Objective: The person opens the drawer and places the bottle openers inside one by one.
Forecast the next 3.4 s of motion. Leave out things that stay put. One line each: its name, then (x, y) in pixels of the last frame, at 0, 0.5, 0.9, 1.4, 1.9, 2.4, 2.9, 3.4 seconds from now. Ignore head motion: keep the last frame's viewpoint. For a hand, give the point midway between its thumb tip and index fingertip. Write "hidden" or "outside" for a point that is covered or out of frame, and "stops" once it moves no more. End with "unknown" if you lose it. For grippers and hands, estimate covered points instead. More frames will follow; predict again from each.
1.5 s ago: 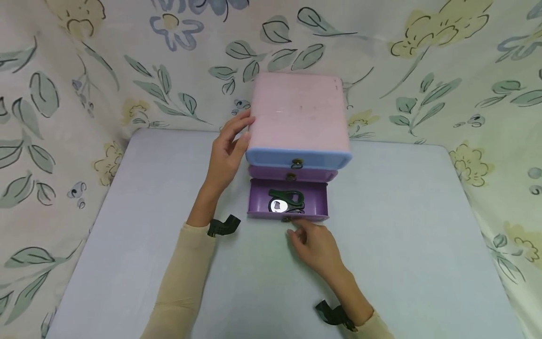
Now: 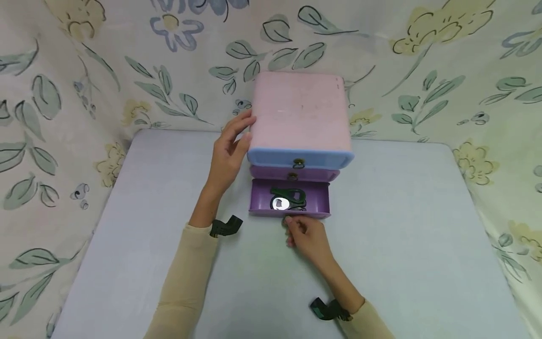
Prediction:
purple plastic drawer: (290, 201) (290, 196) (290, 194) (290, 190) (290, 190) (290, 189) stops
right hand: (285, 225) (284, 216) (285, 209) (282, 202) (284, 202) (286, 200) (285, 196) (286, 194)

